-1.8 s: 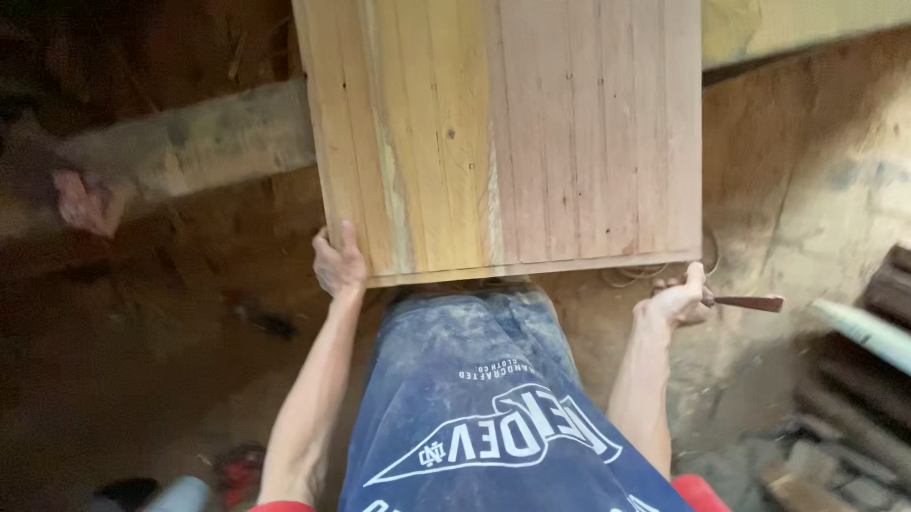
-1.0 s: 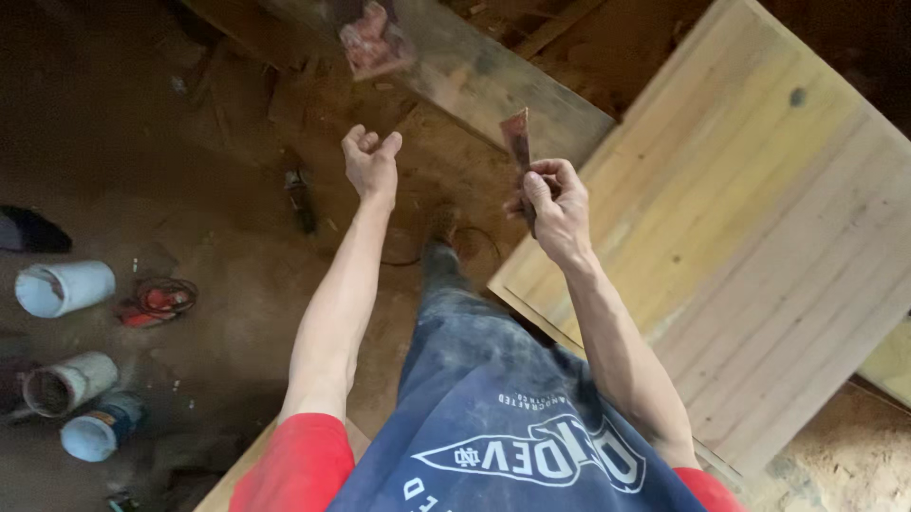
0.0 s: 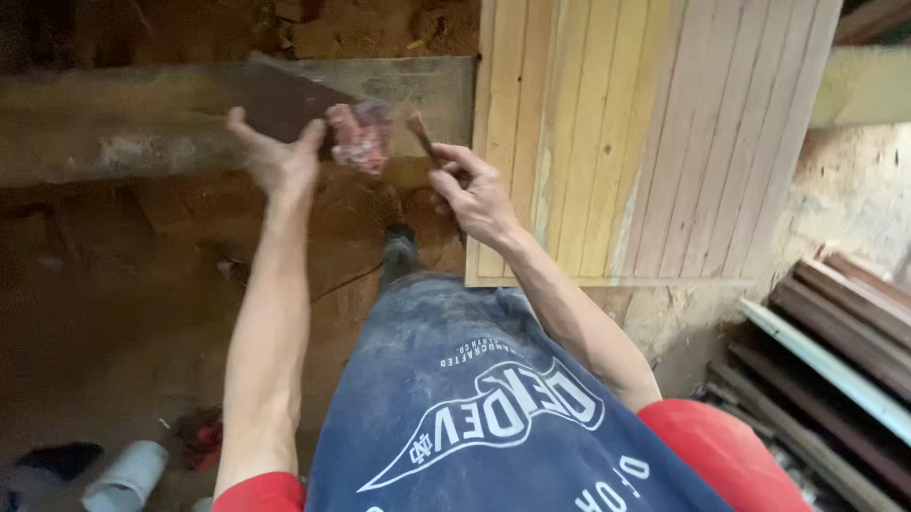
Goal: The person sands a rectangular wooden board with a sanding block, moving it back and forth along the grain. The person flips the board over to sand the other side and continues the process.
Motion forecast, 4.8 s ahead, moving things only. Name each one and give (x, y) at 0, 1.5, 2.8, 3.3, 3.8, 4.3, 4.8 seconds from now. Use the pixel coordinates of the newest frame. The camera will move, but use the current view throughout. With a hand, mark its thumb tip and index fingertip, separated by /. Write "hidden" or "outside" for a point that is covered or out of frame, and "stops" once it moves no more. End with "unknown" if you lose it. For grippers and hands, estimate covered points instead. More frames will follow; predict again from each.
putty knife: (434, 159) (568, 82) (562, 89) (551, 83) (595, 154) (552, 125) (554, 159)
left hand: (315, 128)/(235, 109) (493, 172)/(478, 153) (473, 99)/(455, 87) (458, 92)/(453, 85) (463, 98)/(458, 86) (461, 107)/(466, 94) (462, 106)/(468, 95)
right hand: (435, 175)/(431, 148) (566, 104)/(535, 93) (570, 103)/(541, 94) (522, 102)/(521, 96) (597, 164)/(583, 143) (523, 127)/(524, 55) (512, 154)/(518, 138)

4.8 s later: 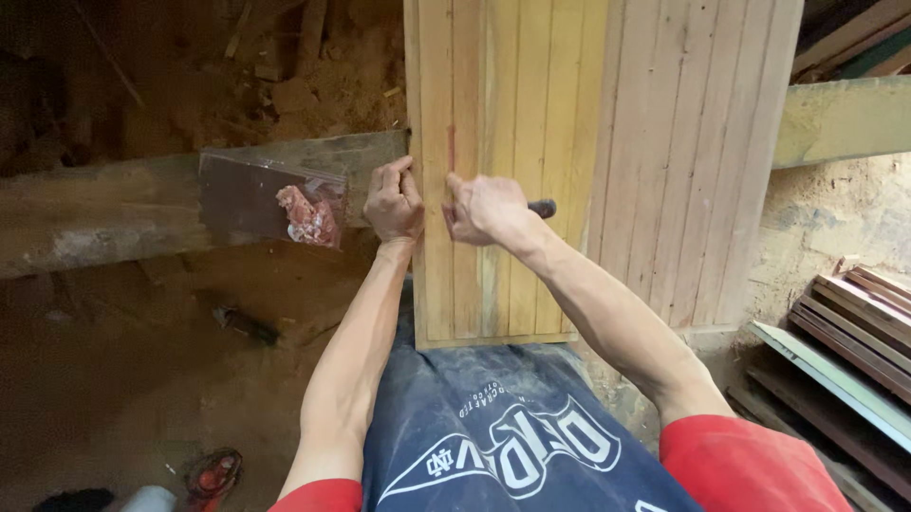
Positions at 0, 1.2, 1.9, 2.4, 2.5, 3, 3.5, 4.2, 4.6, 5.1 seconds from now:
putty knife: (495, 215) (570, 115) (535, 77) (530, 58) (529, 65) (528, 144) (525, 115) (520, 121) (517, 136) (502, 165)
left hand: (403, 171)/(407, 160) (397, 155)/(392, 148) stops
right hand: (452, 215)/(459, 196) (581, 128)/(553, 96) (548, 89)/(521, 57) (521, 45)/(513, 48) (519, 52)/(517, 60) (518, 130)/(519, 137) (539, 125)/(505, 119) (522, 107)/(508, 108) (523, 128)/(507, 90) (498, 160)/(490, 111)

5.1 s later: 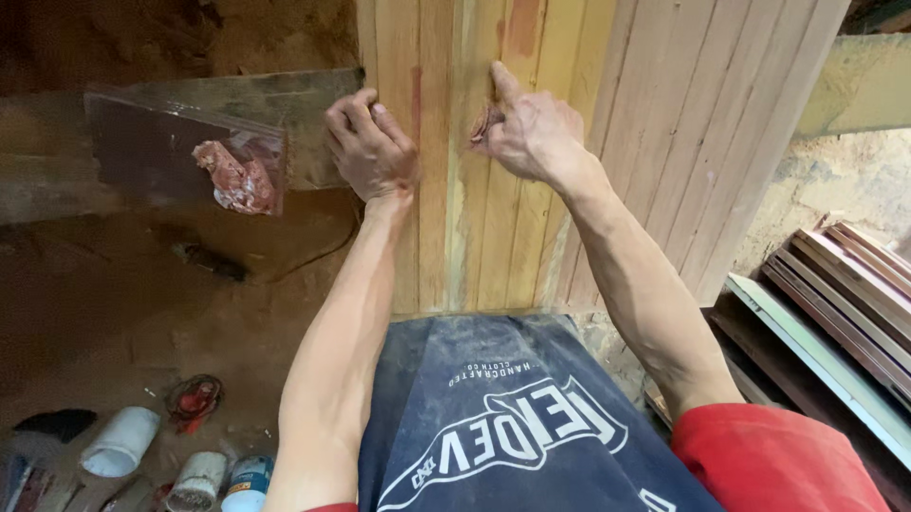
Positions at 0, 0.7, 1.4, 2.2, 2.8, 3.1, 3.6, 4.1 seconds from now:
putty knife: (510, 135) (521, 143) (504, 213) (331, 208) (375, 209) (536, 123) outside outside
dark mixing plate with pink putty: (186, 149) (186, 149) (186, 149) (186, 149) (224, 133) (179, 130) stops
left hand: (378, 109)/(371, 98) (377, 111)/(372, 101) (374, 111)/(369, 100) (199, 212)/(180, 197) (202, 167)/(174, 139) (271, 156)/(271, 146) (377, 112)/(378, 94) (377, 110)/(379, 91)
right hand: (506, 130)/(500, 63) (506, 136)/(504, 75) (494, 203)/(493, 142) (345, 224)/(316, 209) (376, 225)/(361, 209) (517, 132)/(510, 114) (554, 6)/outside outside

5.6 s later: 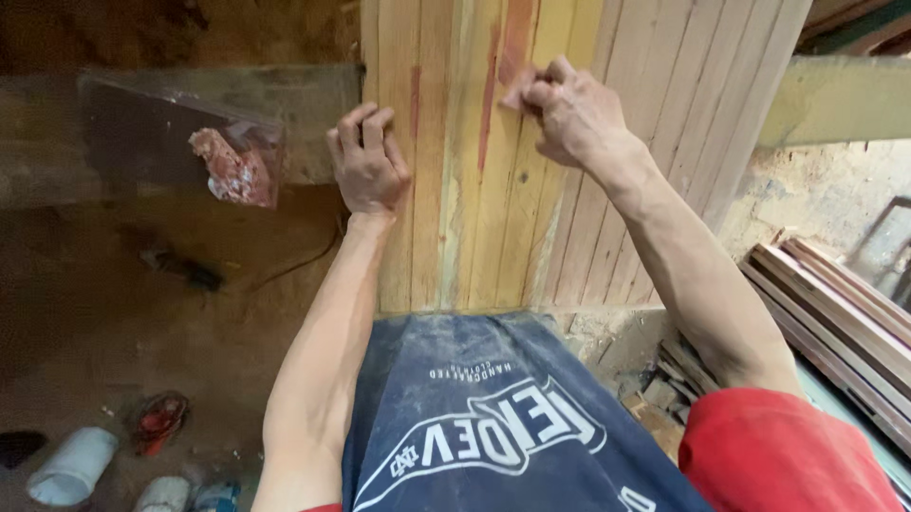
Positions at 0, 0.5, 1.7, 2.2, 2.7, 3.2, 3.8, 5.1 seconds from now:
putty knife: (544, 107) (530, 143) (529, 255) (510, 261) (535, 267) (510, 276) (421, 222) (541, 135)
left hand: (385, 131)/(387, 113) (387, 138)/(390, 121) (388, 136)/(392, 117) (392, 139)/(396, 120) (391, 135)/(395, 117) (393, 141)/(396, 123) (341, 227)/(342, 220) (276, 125)/(269, 99)
right hand: (544, 111)/(527, 98) (514, 122)/(528, 137) (526, 247)/(505, 223) (502, 241)/(492, 236) (524, 253)/(511, 236) (507, 262)/(497, 254) (427, 235)/(400, 210) (537, 138)/(530, 118)

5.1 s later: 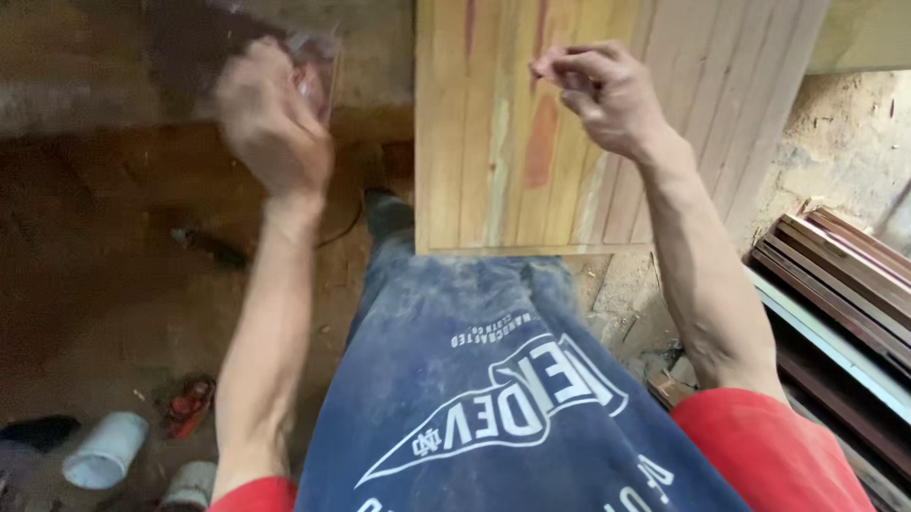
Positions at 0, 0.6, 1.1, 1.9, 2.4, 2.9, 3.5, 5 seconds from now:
putty knife: (567, 78) (535, 49) (527, 56) (536, 108) (524, 100) (516, 197) (523, 181) (542, 191)
left hand: (293, 75)/(285, 48) (416, 92)/(411, 55) (419, 87)/(415, 50) (420, 85)/(417, 48) (418, 83)/(416, 48) (420, 80)/(416, 42) (421, 77)/(417, 40) unknown
right hand: (562, 82)/(555, 60) (540, 69)/(518, 57) (497, 31)/(511, 48) (527, 126)/(505, 103) (501, 70)/(509, 76) (489, 165)/(496, 167) (518, 175)/(505, 156) (530, 199)/(524, 188)

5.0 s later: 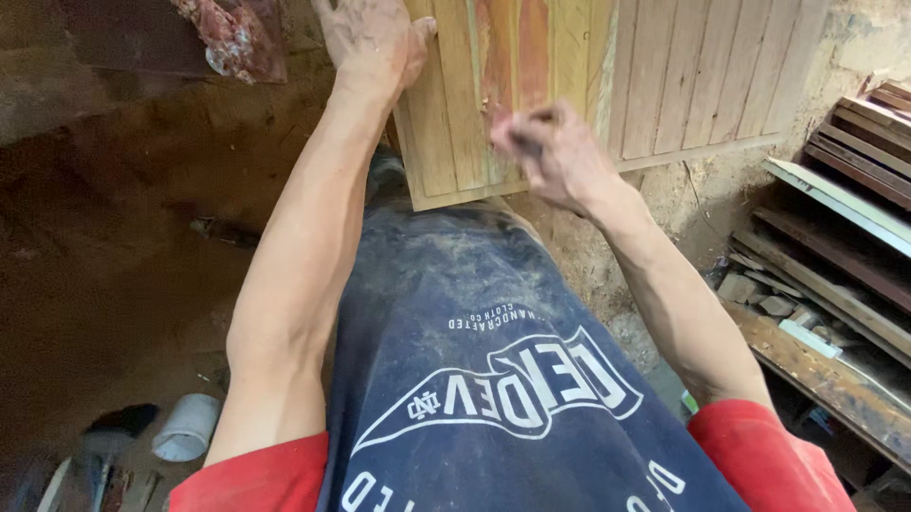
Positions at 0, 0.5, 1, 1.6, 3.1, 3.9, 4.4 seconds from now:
putty knife: (527, 145) (511, 172) (537, 202) (497, 56) outside outside outside
right hand: (513, 157)/(506, 145) (498, 151)/(493, 148) (511, 180)/(493, 166) (474, 67)/(466, 61) outside outside outside

